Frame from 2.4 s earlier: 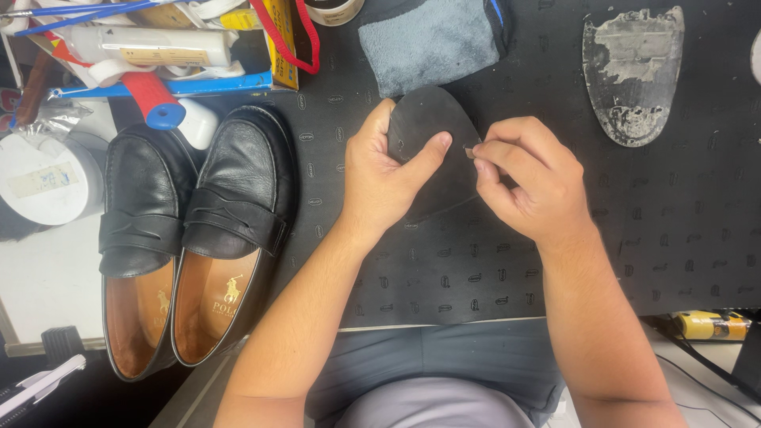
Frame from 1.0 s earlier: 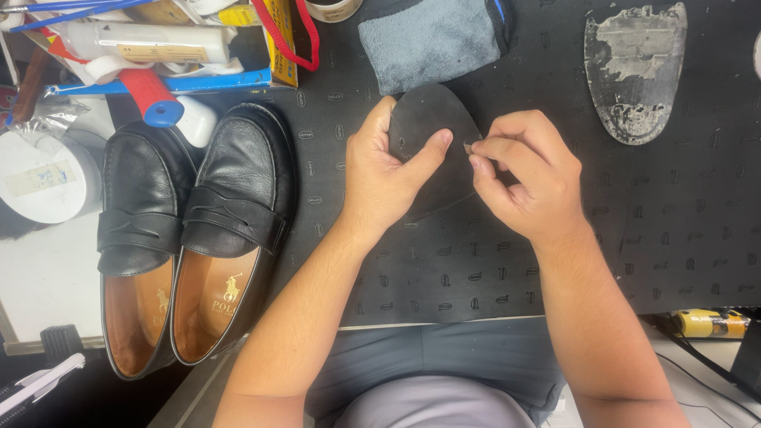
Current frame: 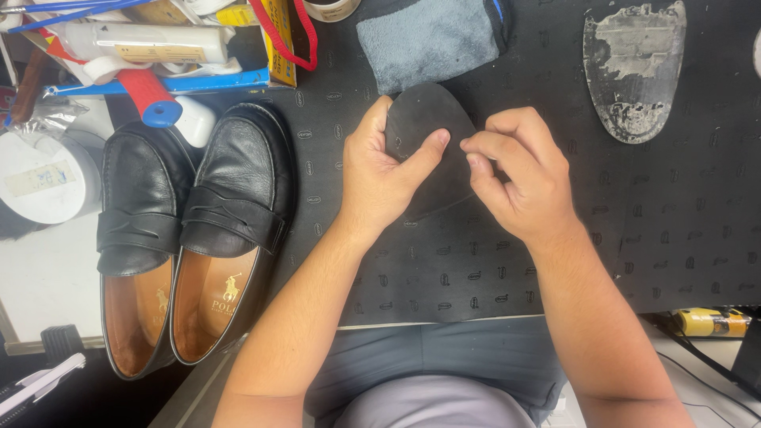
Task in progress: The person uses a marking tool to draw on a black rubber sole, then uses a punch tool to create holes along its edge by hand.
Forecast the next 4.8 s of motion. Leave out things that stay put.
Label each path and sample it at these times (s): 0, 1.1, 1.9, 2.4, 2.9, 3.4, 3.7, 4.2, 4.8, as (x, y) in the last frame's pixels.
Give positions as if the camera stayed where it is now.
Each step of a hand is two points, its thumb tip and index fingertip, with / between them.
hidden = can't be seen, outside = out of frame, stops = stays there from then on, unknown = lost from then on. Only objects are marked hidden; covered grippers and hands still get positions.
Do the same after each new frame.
black rubber half sole: (433, 150) (434, 152) (433, 152) (434, 152) (436, 149) (466, 145) (464, 146) stops
small white-handled metal tool: (483, 158) (486, 156) (490, 156) (497, 152) (503, 155) (499, 159) (491, 151) stops
left hand: (442, 134)/(428, 125) (447, 135)/(428, 129) (444, 138)/(430, 124) (445, 137)/(428, 126) (444, 133)/(426, 126) (462, 162)/(450, 124) (457, 152)/(457, 137) (454, 150)/(451, 148) (455, 150)/(451, 150)
right hand: (472, 154)/(470, 144) (474, 156)/(471, 144) (475, 152)/(475, 141) (480, 146)/(485, 137) (481, 149)/(491, 140) (483, 151)/(493, 145) (474, 146)/(481, 135) (470, 143)/(479, 136) (468, 142)/(475, 130)

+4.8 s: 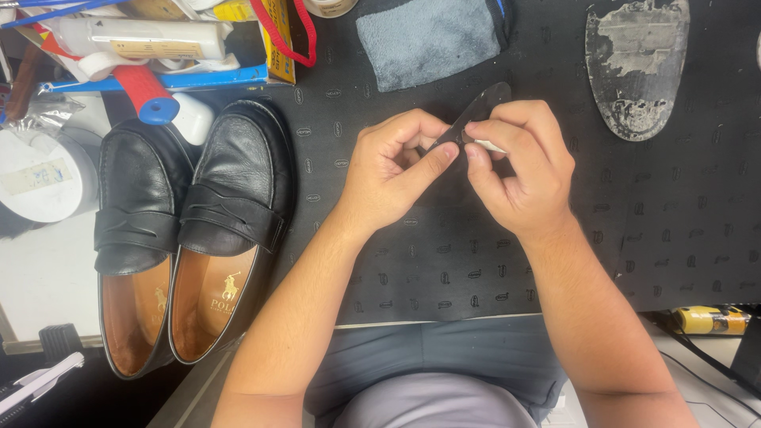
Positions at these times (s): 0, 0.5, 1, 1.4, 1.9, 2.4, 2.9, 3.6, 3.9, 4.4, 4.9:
black rubber half sole: (460, 145) (461, 145) (464, 145) (471, 147) (465, 136) (467, 134) (466, 133) (467, 135) (465, 139) (466, 129) (470, 130)
small white-handled metal tool: (486, 144) (484, 146) (497, 141) (519, 126) (486, 144) (483, 142) (487, 147) (492, 136) (506, 141) (477, 148) (471, 154)
left hand: (455, 147)/(451, 147) (454, 148)/(451, 146) (454, 148)/(450, 146) (451, 148)/(450, 146) (454, 150)/(448, 134) (462, 156)/(457, 139) (453, 148)/(452, 148) (452, 146)/(447, 149) (442, 151)/(437, 138) (445, 158)/(436, 143) (436, 147)/(432, 147)
right hand: (468, 138)/(475, 127) (467, 139)/(468, 130) (477, 133)/(481, 123) (510, 123)/(512, 113) (463, 141)/(474, 121) (467, 138)/(470, 123) (464, 139)/(468, 129) (481, 134)/(483, 121) (489, 130)/(494, 120) (461, 147)/(464, 133) (456, 156)/(460, 143)

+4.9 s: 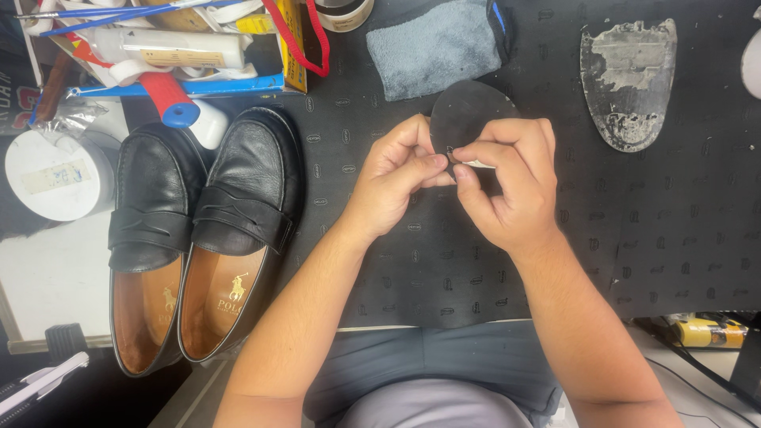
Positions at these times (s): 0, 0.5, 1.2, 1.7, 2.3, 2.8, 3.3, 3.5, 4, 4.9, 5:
small white-handled metal tool: (474, 163) (483, 162) (482, 161) (482, 163) (483, 162) (483, 161) (487, 160) (491, 159) (484, 163) stops
right hand: (460, 164)/(464, 152) (466, 160)/(471, 150) (466, 162)/(469, 145) (468, 164)/(468, 150) (467, 164)/(467, 151) (465, 159)/(466, 151) (471, 157)/(471, 146) (474, 155)/(476, 144) (468, 163)/(470, 148) stops

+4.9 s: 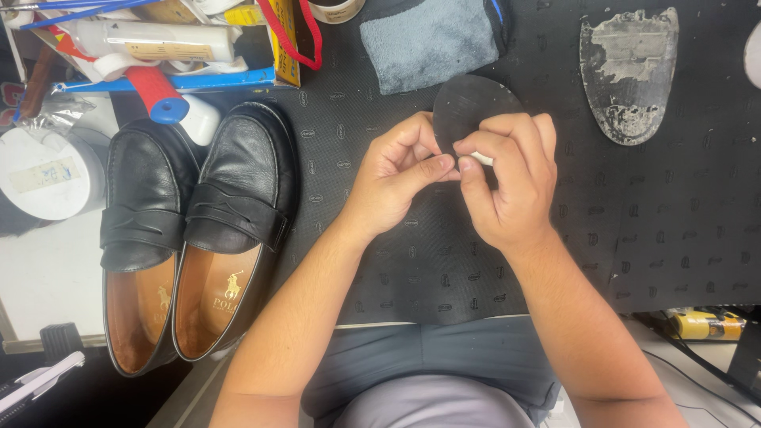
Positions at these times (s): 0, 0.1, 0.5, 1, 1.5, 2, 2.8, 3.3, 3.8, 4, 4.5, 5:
black rubber half sole: (477, 137) (477, 137) (478, 138) (469, 144) (447, 165) (445, 165) (404, 104) (402, 111) (404, 118) stops
small white-handled metal tool: (479, 157) (480, 157) (486, 155) (494, 154) (473, 159) (480, 158) (489, 157) (478, 156) stops
left hand: (447, 158)/(440, 160) (448, 156)/(441, 159) (448, 158)/(440, 160) (438, 147)/(441, 147) (436, 147)/(443, 135) (359, 147)/(428, 109) (428, 134)/(426, 123) (424, 143)/(426, 130) (422, 150)/(425, 132) stops
right hand: (461, 154)/(464, 145) (461, 153)/(465, 142) (470, 151)/(472, 139) (474, 151)/(481, 139) (461, 158)/(462, 150) (496, 142)/(526, 107) (472, 160)/(501, 132) (463, 158)/(467, 150) stops

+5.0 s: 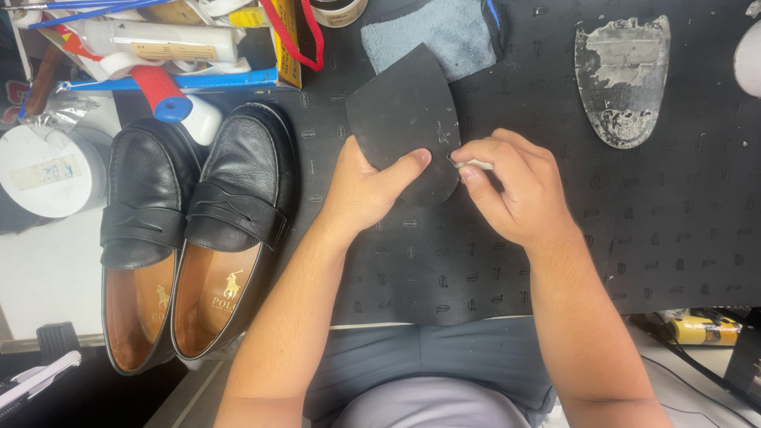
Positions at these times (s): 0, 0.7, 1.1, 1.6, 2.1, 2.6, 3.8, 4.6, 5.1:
small white-handled metal tool: (476, 164) (472, 166) (475, 162) (479, 156) (484, 151) (474, 166) (491, 152) (478, 156) (478, 158)
right hand: (463, 165)/(461, 155) (460, 166)/(459, 158) (459, 166)/(457, 158) (460, 164)/(458, 157) (474, 154)/(472, 142) (461, 167)/(460, 155) (479, 152)/(477, 141) (466, 159)/(467, 142) (467, 159)/(468, 144)

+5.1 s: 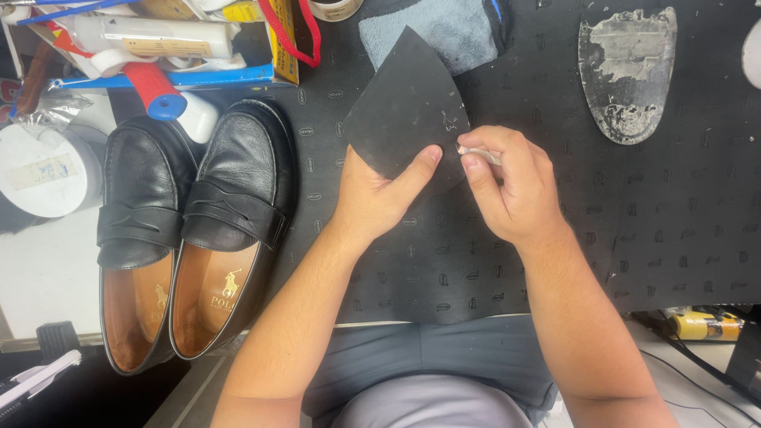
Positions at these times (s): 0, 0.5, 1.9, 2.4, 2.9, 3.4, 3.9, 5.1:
black rubber half sole: (410, 114) (412, 116) (411, 118) (424, 115) (421, 120) (427, 123) stops
small white-handled metal tool: (480, 153) (485, 149) (492, 150) (504, 147) (491, 153) (490, 148) (487, 151) (494, 145)
left hand: (434, 152)/(435, 133) (439, 150)/(438, 135) (437, 147)/(435, 135) (447, 150)/(444, 125) (441, 138)/(436, 120) stops
right hand: (469, 155)/(470, 140) (472, 148)/(474, 134) (474, 149)/(480, 135) (487, 145)/(491, 134) (474, 153)/(478, 142) (485, 149)/(489, 140) (480, 153)/(486, 144) (485, 144)/(492, 135)

